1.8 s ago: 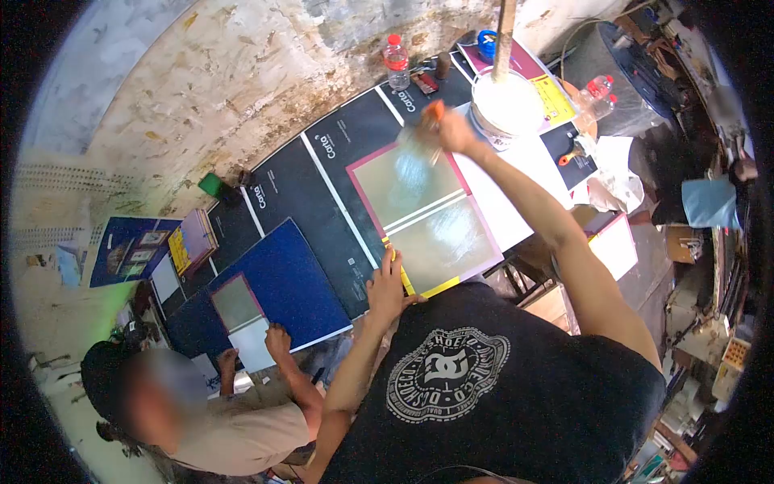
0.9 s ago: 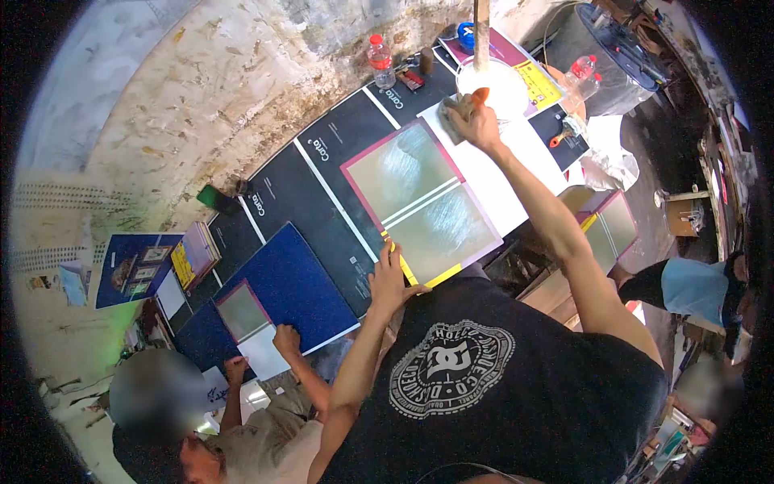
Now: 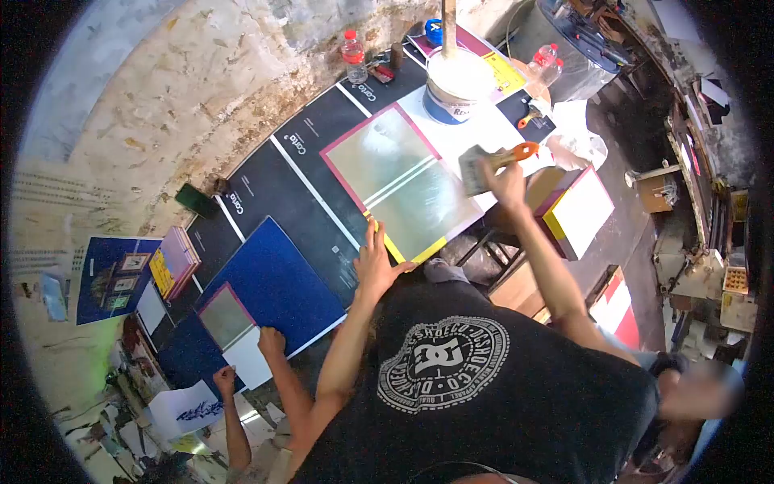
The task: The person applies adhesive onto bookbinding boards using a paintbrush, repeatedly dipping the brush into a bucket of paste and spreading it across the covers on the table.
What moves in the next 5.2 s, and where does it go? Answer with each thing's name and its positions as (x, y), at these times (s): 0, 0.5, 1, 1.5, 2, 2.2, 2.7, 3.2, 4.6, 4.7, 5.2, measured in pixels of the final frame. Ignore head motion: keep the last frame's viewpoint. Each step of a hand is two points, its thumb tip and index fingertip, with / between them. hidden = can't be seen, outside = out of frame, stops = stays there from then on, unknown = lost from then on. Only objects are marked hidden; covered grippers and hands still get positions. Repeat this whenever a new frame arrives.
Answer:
wide paintbrush with orange-tipped handle: (493, 162) (468, 200) (452, 162) (405, 106) (352, 79) (344, 130) (319, 125) (364, 87) (543, 179) (471, 185) (350, 209)
left hand: (413, 264)/(377, 223) (415, 266)/(380, 224) (415, 265)/(381, 223) (412, 264)/(380, 221) (410, 265)/(381, 222) (411, 266)/(381, 224) (411, 267)/(380, 223) (411, 267)/(379, 222) (343, 143)/(344, 141) (367, 93)/(371, 110) (395, 97)/(379, 127)
right hand: (470, 166)/(477, 169) (455, 207)/(469, 205) (442, 174)/(449, 166) (400, 117)/(403, 110) (355, 93)/(359, 84) (349, 140)/(348, 128) (319, 132)/(321, 125) (361, 101)/(363, 93) (532, 178)/(533, 177) (464, 192)/(462, 191) (357, 211)/(338, 195)

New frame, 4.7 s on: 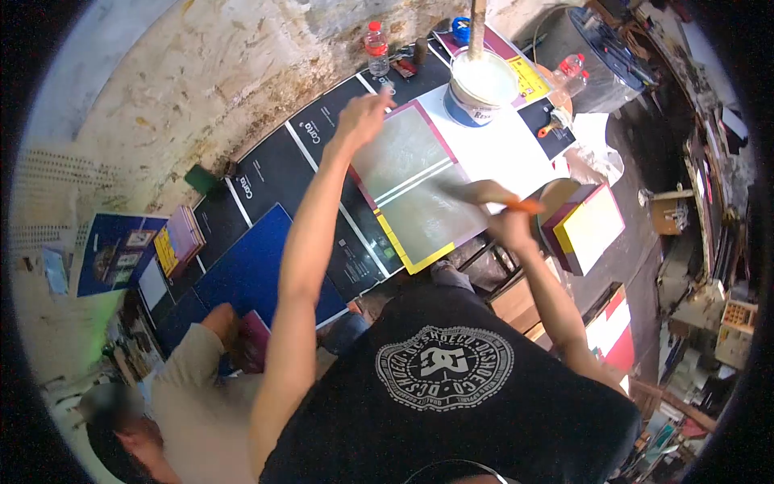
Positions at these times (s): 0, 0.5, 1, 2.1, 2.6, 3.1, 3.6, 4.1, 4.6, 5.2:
wide paintbrush with orange-tipped handle: (486, 196) (361, 208) (354, 156) (392, 264) (415, 262) (414, 244) (431, 290) (420, 225) (429, 205) (505, 224)
left hand: (388, 90)/(390, 107) (416, 95)/(397, 124) (418, 96)/(401, 112) (420, 108)/(404, 109) (421, 113)/(395, 110) (418, 112)/(391, 113) (423, 117)/(392, 113) (422, 117)/(395, 115) (427, 115)/(401, 116) (411, 240)/(404, 229)
right hand: (478, 203)/(476, 201) (367, 210)/(350, 193) (352, 163)/(345, 148) (400, 265)/(381, 252) (418, 265)/(399, 256) (414, 250)/(396, 237) (435, 290)/(414, 275) (423, 231)/(400, 217) (430, 212)/(408, 208) (491, 227)/(497, 220)

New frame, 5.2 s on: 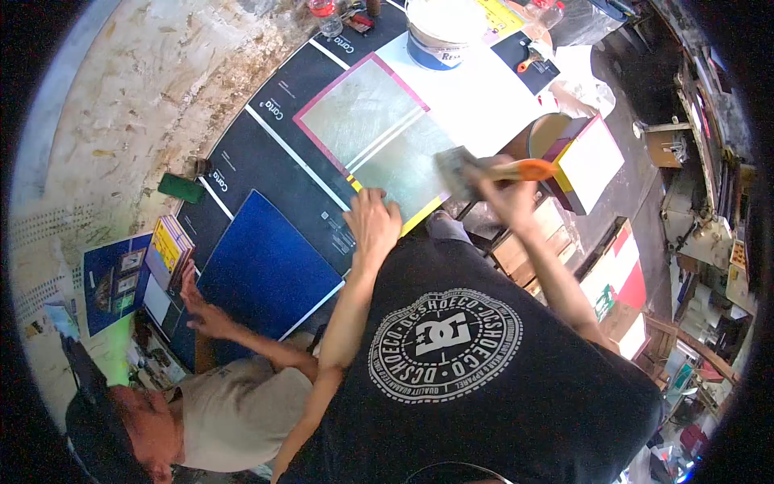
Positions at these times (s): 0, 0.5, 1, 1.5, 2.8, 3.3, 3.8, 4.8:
wide paintbrush with orange-tipped handle: (490, 172) (645, 191) (367, 121) (320, 93) (596, 96) outside outside (423, 63)
gray book cover with pink and yellow edges: (387, 139) (388, 138) (367, 152) (361, 156) (280, 253) (243, 302) stops
left hand: (390, 203)/(380, 192) (345, 160)/(326, 165) (326, 176)/(330, 179) (325, 177)/(328, 185) (243, 282)/(241, 285) (273, 263)/(263, 259) (295, 244)/(283, 237) (408, 234)/(366, 191)
right hand: (473, 178)/(480, 169) (646, 179)/(646, 183) (357, 131)/(365, 123) (311, 101)/(328, 95) (599, 96)/(598, 88) outside outside (411, 59)/(419, 61)

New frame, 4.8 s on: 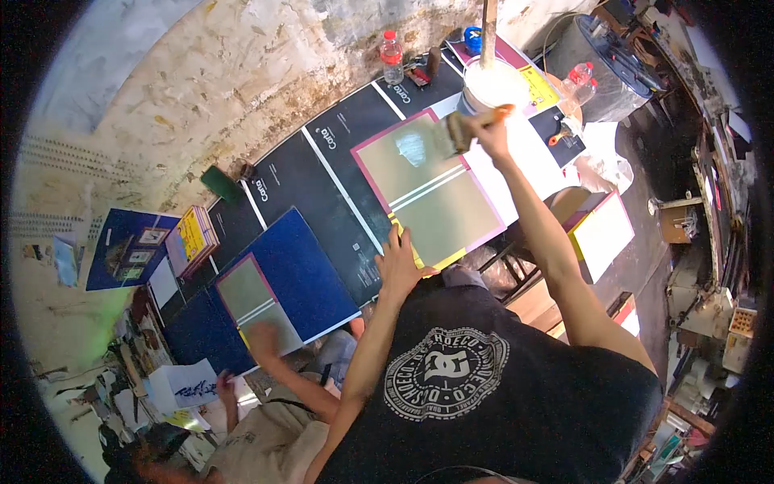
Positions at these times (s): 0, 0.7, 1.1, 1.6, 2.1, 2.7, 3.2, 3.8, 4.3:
wide paintbrush with orange-tipped handle: (473, 126) (481, 200) (523, 202) (465, 199) (405, 159) (452, 83) (447, 154) (502, 168) (533, 202)
right hand: (464, 121)/(469, 124) (466, 205)/(476, 200) (506, 202)/(516, 203) (458, 208)/(461, 196) (406, 165)/(404, 156) (440, 86)/(445, 87) (437, 161)/(444, 159) (493, 166)/(499, 175) (523, 195)/(527, 210)

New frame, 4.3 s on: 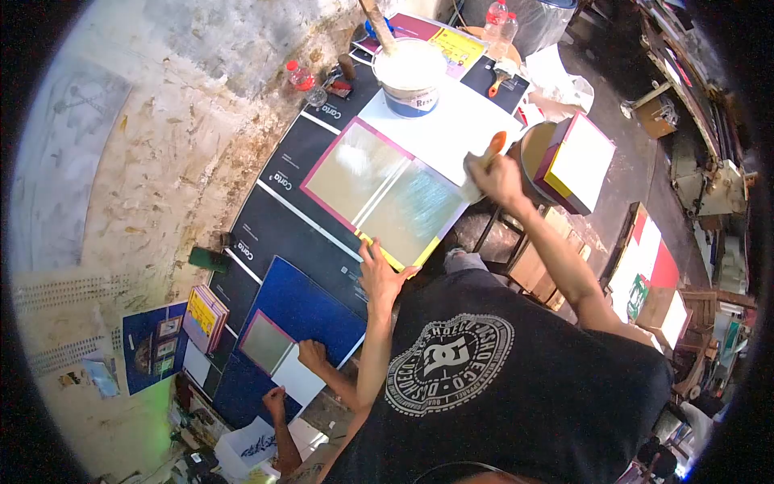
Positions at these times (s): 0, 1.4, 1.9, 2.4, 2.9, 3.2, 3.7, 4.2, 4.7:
wide paintbrush with orange-tipped handle: (484, 165) (324, 91) (305, 111) (283, 150) (310, 192) (274, 165) (332, 142) (312, 194) (315, 231)
left hand: (416, 269)/(375, 239) (447, 199)/(422, 204) stops
right hand: (469, 163)/(482, 174) (328, 95)/(325, 92) (312, 113)/(308, 112) (297, 161)/(296, 153) (322, 192)/(318, 178) (287, 175)/(288, 172) (334, 139)/(328, 138) (315, 194)/(312, 186) (326, 229)/(320, 229)

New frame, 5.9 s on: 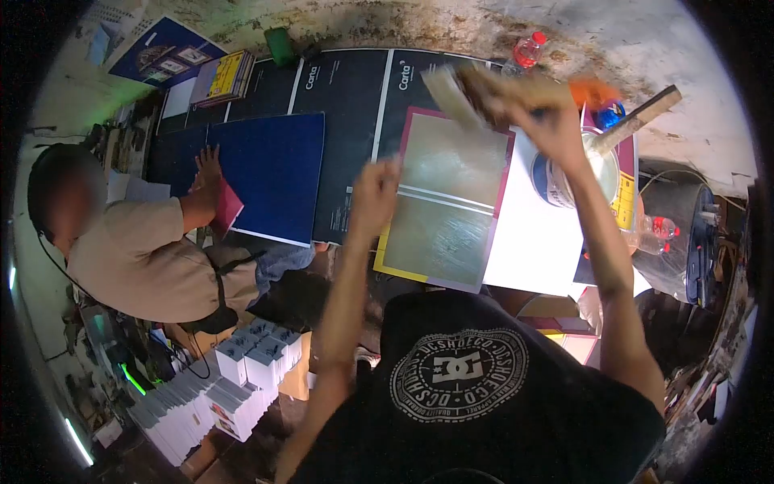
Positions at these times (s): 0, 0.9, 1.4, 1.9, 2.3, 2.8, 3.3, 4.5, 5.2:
wide paintbrush with orange-tipped handle: (508, 96) (374, 265) (373, 292) (389, 300) (369, 306) (381, 299) (430, 304) (560, 297) (552, 170)
left hand: (399, 165)/(397, 172) (473, 124)/(457, 121) (475, 126)/(460, 118) (477, 127)/(462, 119) (477, 128)/(463, 121) (481, 131)/(466, 125) (376, 281)/(381, 262) (387, 277)/(381, 259) (420, 263)/(404, 218)
right hand: (499, 107)/(491, 94) (379, 275)/(371, 258) (375, 300)/(368, 281) (391, 296)/(383, 271) (377, 308)/(369, 292) (383, 306)/(377, 287) (417, 294)/(425, 294) (551, 282)/(549, 289) (541, 172)/(546, 166)

